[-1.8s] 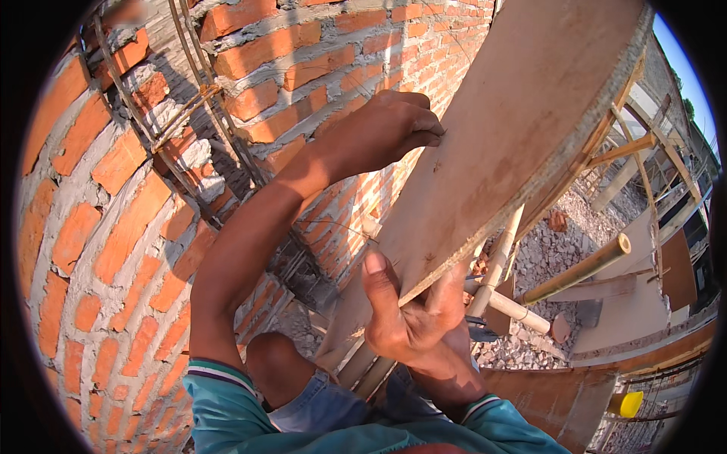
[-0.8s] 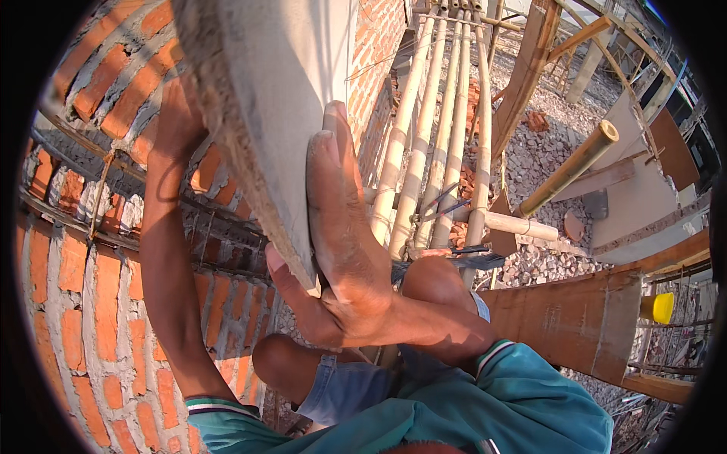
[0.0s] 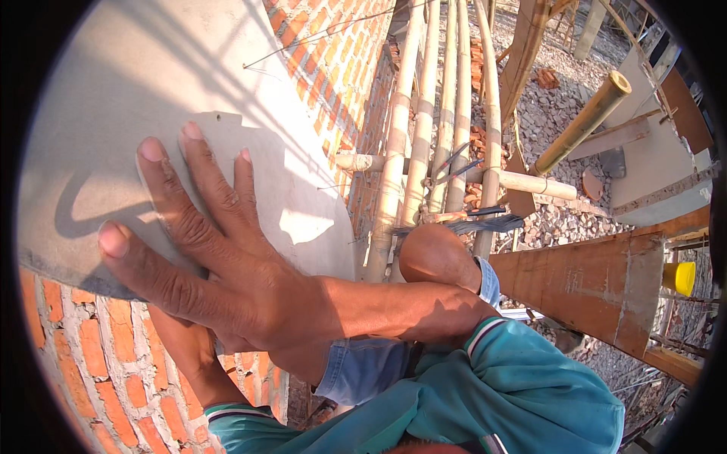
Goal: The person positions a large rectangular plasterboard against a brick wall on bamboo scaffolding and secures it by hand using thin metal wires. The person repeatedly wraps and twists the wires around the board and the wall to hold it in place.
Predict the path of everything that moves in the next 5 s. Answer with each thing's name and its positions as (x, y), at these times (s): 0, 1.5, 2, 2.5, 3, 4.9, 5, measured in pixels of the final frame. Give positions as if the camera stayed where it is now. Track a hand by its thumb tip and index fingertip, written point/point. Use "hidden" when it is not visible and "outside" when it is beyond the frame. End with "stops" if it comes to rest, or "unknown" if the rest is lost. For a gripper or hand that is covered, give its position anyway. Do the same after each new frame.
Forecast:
large rectangular plasterboard: (170, 136) outside outside outside outside hidden hidden
thin metal tie wire: (312, 36) (220, 61) stops
left hand: (164, 168)/(166, 132) outside unknown
right hand: (174, 295)/(104, 241) (274, 249)/(269, 118) (309, 243)/(366, 99) (347, 231)/(481, 100) (350, 236)/(493, 131) unknown

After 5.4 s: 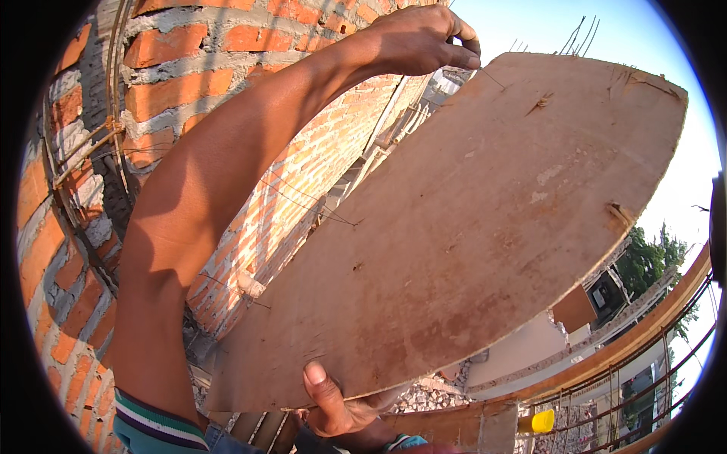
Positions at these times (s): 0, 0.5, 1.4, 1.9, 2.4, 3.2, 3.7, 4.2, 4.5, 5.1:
thin metal tie wire: (488, 74) (487, 74) (493, 77) (495, 78) (500, 82) (501, 86) (503, 84) (506, 85) (491, 81) (428, 73)
left hand: (475, 59)/(449, 67) (477, 59)/(457, 67) (480, 70)/(470, 60) (478, 66)/(470, 56) (486, 74)/(478, 65) (494, 76)/(483, 76) (472, 74)/(472, 82) (501, 85)/(490, 80) (486, 73)/(474, 80) (368, 61)/(362, 55)

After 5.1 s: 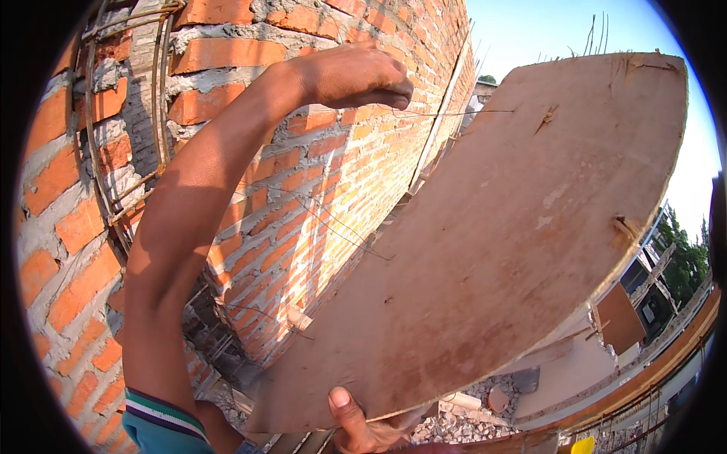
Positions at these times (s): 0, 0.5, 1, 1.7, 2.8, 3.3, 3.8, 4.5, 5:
large rectangular plasterboard: hidden hidden (446, 184) (454, 211) (460, 216) (443, 197) (428, 200) (338, 174) (292, 158)
thin metal tie wire: (454, 113) (462, 96) (434, 40) (441, 67) (470, 71) (464, 58) (473, 47) outside hidden
left hand: (398, 109)/(392, 103) (412, 90)/(404, 82) (383, 33)/(414, 13) (399, 50)/(417, 42) (458, 63)/(457, 64) (467, 52)/(462, 52) (471, 49)/(472, 46) outside outside

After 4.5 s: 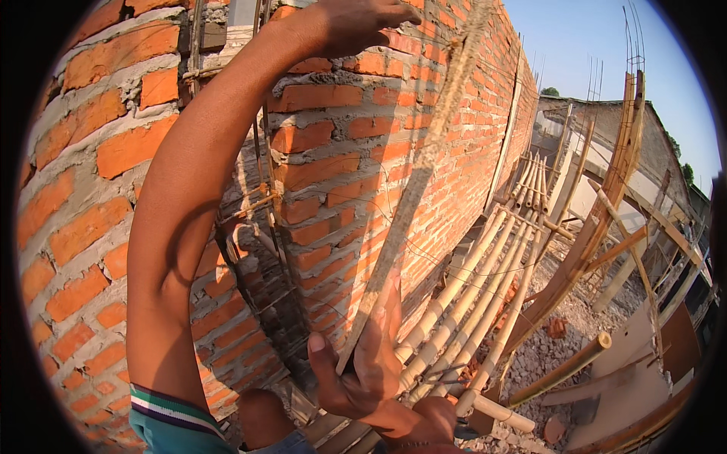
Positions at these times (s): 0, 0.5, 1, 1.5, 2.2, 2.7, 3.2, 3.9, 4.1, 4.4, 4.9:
large rectangular plasterboard: (415, 193) (383, 182) (306, 177) (341, 207) (327, 263) (349, 255) (364, 243) (358, 258) (367, 257) (379, 256) (371, 255)
thin metal tie wire: (460, 270) (460, 270) (460, 270) (460, 270) (460, 270) (460, 270) (323, 208) (354, 197) (356, 197) (356, 200) (341, 210)
left hand: (394, 36)/(397, 28) (325, 16)/(350, 9) (267, 78)/(303, 33) (293, 407)/(223, 287) (316, 371)/(304, 329) (310, 368)/(301, 337) (302, 363)/(297, 343) (309, 367)/(298, 341) (310, 377)/(300, 347) (312, 376)/(303, 353) (308, 372)/(297, 350)
right hand: (321, 334)/(366, 294) (300, 327)/(327, 287) (262, 308)/(264, 262) (281, 306)/(331, 239) (330, 294)/(398, 223) (414, 250)/(412, 253) (394, 228)/(409, 221) (408, 268)/(424, 227) (411, 267)/(421, 231) (429, 271)/(425, 258) (440, 267)/(414, 248)

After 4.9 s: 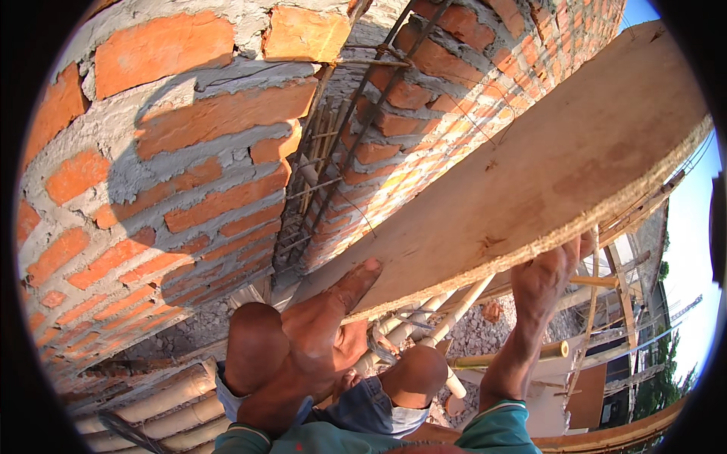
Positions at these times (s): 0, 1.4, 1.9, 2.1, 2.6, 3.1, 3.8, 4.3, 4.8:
large rectangular plasterboard: (511, 193) (466, 134) (383, 161) (367, 184) (353, 275) (322, 258) (311, 215) (307, 196) (319, 238)
thin metal tie wire: (477, 125) (501, 132) (466, 106) (443, 167) hidden hidden (379, 244) stops
bundle of dark tie wires: hidden hidden (364, 337) (364, 337) (364, 337) (364, 337) (437, 299) (430, 289) (427, 293)
left hand: (368, 299)/(363, 267) (356, 265)/(353, 227) (354, 247)/(340, 224) (352, 241)/(333, 221) (354, 218)/(334, 186) (304, 212)/(313, 195) (243, 212)/(240, 236) (238, 216)/(223, 271) (285, 224)/(278, 236)
right hand: (539, 230)/(534, 203) (487, 137)/(484, 133) (477, 122)/(479, 110) (436, 187)/(443, 174) (387, 297)/(382, 283) (376, 359)/(381, 335) (447, 313)/(446, 300) (435, 286)/(440, 279) (351, 325)/(349, 292)

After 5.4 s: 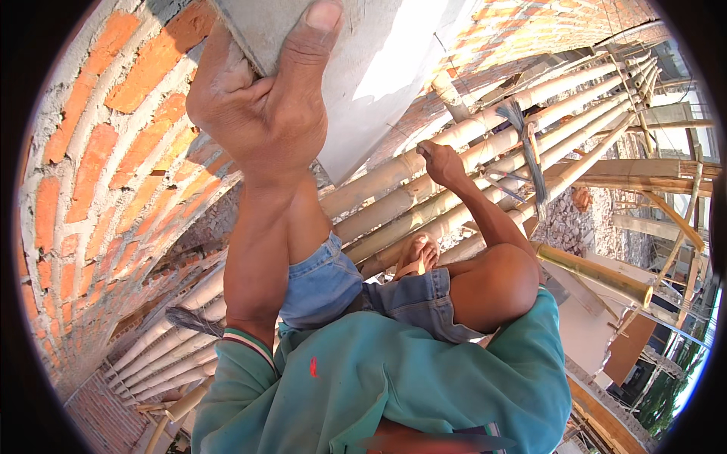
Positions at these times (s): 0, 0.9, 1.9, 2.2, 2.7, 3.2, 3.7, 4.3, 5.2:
large rectangular plasterboard: (363, 68) outside (422, 31) (450, 62) (401, 99) (402, 112) (403, 118) (407, 118) hidden
thin metal tie wire: (361, 137) (361, 137) (361, 137) (361, 137) (361, 137) (383, 122) (393, 124) stops
left hand: (314, 4)/outside (398, 64)/(376, 26) (426, 85)/(400, 14) (223, 132)/(244, 123) (326, 155)/(321, 153) (355, 129)/(359, 128) (364, 130)/(366, 130) stops
right hand: (422, 148)/(421, 148) (484, 6)/outside (366, 126)/(395, 107) (367, 118)/(383, 100) (391, 136)/(398, 108) (437, 138)/(439, 100) (449, 139)/(448, 95) (452, 142)/(457, 99) unknown

